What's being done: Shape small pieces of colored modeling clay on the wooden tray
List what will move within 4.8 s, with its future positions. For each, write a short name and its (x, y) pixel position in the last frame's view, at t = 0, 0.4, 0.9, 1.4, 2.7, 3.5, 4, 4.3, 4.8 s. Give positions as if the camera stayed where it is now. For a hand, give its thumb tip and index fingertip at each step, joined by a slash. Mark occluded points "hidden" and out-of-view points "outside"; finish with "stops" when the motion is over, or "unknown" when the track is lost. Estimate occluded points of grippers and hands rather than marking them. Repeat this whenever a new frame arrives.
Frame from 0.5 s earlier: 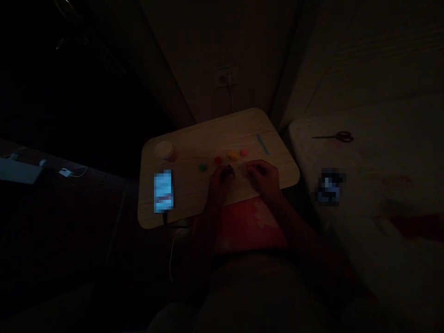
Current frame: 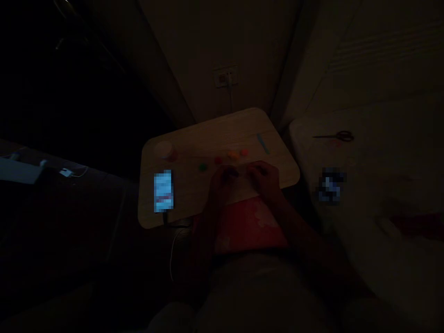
right hand: (247, 168)/(247, 170) (248, 167)/(251, 171) (247, 167)/(248, 161) (250, 165)/(247, 165) (241, 177)/(242, 175) (241, 176)/(243, 174) (245, 167)/(240, 171) (239, 174)/(238, 170) (242, 174)/(240, 171)

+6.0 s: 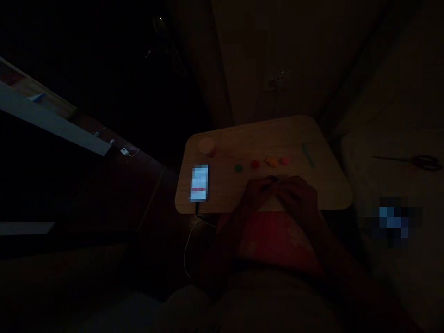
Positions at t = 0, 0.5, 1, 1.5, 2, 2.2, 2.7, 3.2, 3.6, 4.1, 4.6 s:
dark blue clay piece: (273, 179) (270, 178) (270, 178) (270, 178) (270, 178) (270, 178) (270, 178) (270, 178) (269, 177) (262, 173) (263, 173)
left hand: (280, 186)/(277, 193) (263, 175)/(261, 188) (260, 175)/(260, 173) (260, 175)/(259, 174) (259, 175)/(259, 174) (260, 175)/(259, 174) (260, 175)/(259, 174) (254, 170)/(252, 174) (271, 182)/(268, 173) (264, 175)/(259, 170) (265, 176)/(261, 172)
right hand: (275, 190)/(274, 190) (299, 177)/(290, 182) (289, 177)/(285, 175) (283, 176)/(279, 174) (283, 178)/(279, 176) (281, 178)/(279, 178) (299, 172)/(295, 182) (287, 175)/(284, 174) (283, 178)/(280, 174) (283, 176)/(282, 179) (285, 176)/(281, 174)

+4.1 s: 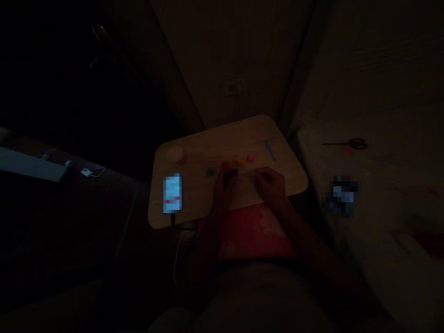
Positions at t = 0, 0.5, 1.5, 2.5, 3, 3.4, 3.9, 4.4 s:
left hand: (236, 175)/(232, 171) (235, 176)/(233, 173) (235, 175)/(233, 173) (238, 177)/(230, 175) (242, 181)/(232, 176) (244, 183)/(234, 178) stops
right hand: (253, 174)/(253, 177) (254, 174)/(251, 172) (261, 169)/(262, 179) (257, 172)/(257, 176) unknown

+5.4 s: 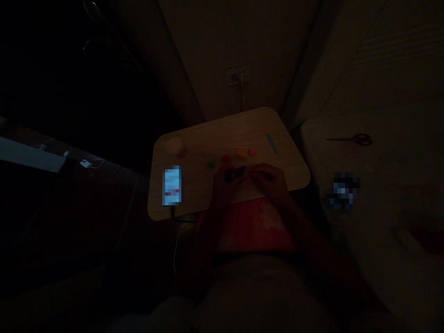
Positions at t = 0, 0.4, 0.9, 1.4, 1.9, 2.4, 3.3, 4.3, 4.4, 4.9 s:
right hand: (251, 174)/(249, 172) (248, 176)/(248, 175) (249, 176)/(249, 176) (249, 176)/(248, 176) (250, 174)/(250, 172) (249, 174)/(249, 174) (249, 171)/(248, 170) (244, 180)/(243, 177) stops

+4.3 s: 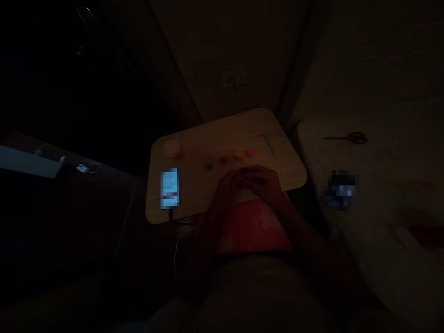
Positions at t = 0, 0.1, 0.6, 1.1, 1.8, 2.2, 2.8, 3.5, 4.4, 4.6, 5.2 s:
left hand: (241, 175)/(243, 178) (242, 175)/(244, 181) (243, 176)/(241, 191) (245, 176)/(241, 191) (235, 170)/(237, 185) (232, 168)/(233, 170) (229, 168)/(230, 168) (235, 173)/(239, 175) (247, 180)/(247, 175) (247, 180)/(246, 180) (247, 188)/(252, 190)
right hand: (241, 181)/(240, 178) (241, 182)/(241, 179) (242, 181)/(241, 179) (242, 181)/(241, 182) (258, 166)/(255, 169) (257, 166)/(250, 162) (251, 170)/(251, 170) (250, 171)/(248, 175) (245, 179)/(253, 177) (247, 175)/(252, 177) (242, 184)/(241, 182)

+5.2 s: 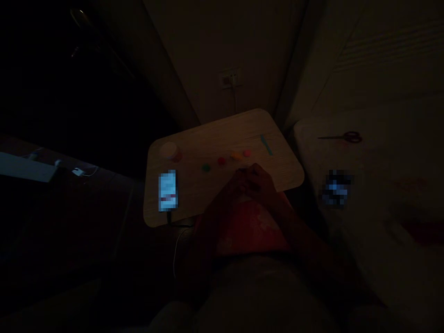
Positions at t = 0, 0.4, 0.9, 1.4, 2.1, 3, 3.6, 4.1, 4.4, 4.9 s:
left hand: (245, 189)/(250, 191) (237, 182)/(244, 185) (236, 175)/(238, 177) (239, 181)/(236, 181) (232, 173)/(233, 170) (230, 172)/(234, 176) (237, 178)/(233, 181) (232, 175)/(234, 181) (232, 174)/(234, 174) (233, 175)/(234, 175)
right hand: (240, 185)/(239, 183) (244, 180)/(239, 178) (258, 167)/(258, 168) (255, 166)/(256, 168) (254, 167)/(255, 169) (253, 168)/(254, 170) (253, 169)/(253, 170) (252, 169)/(252, 170) (253, 169)/(252, 170) (262, 174)/(254, 171)

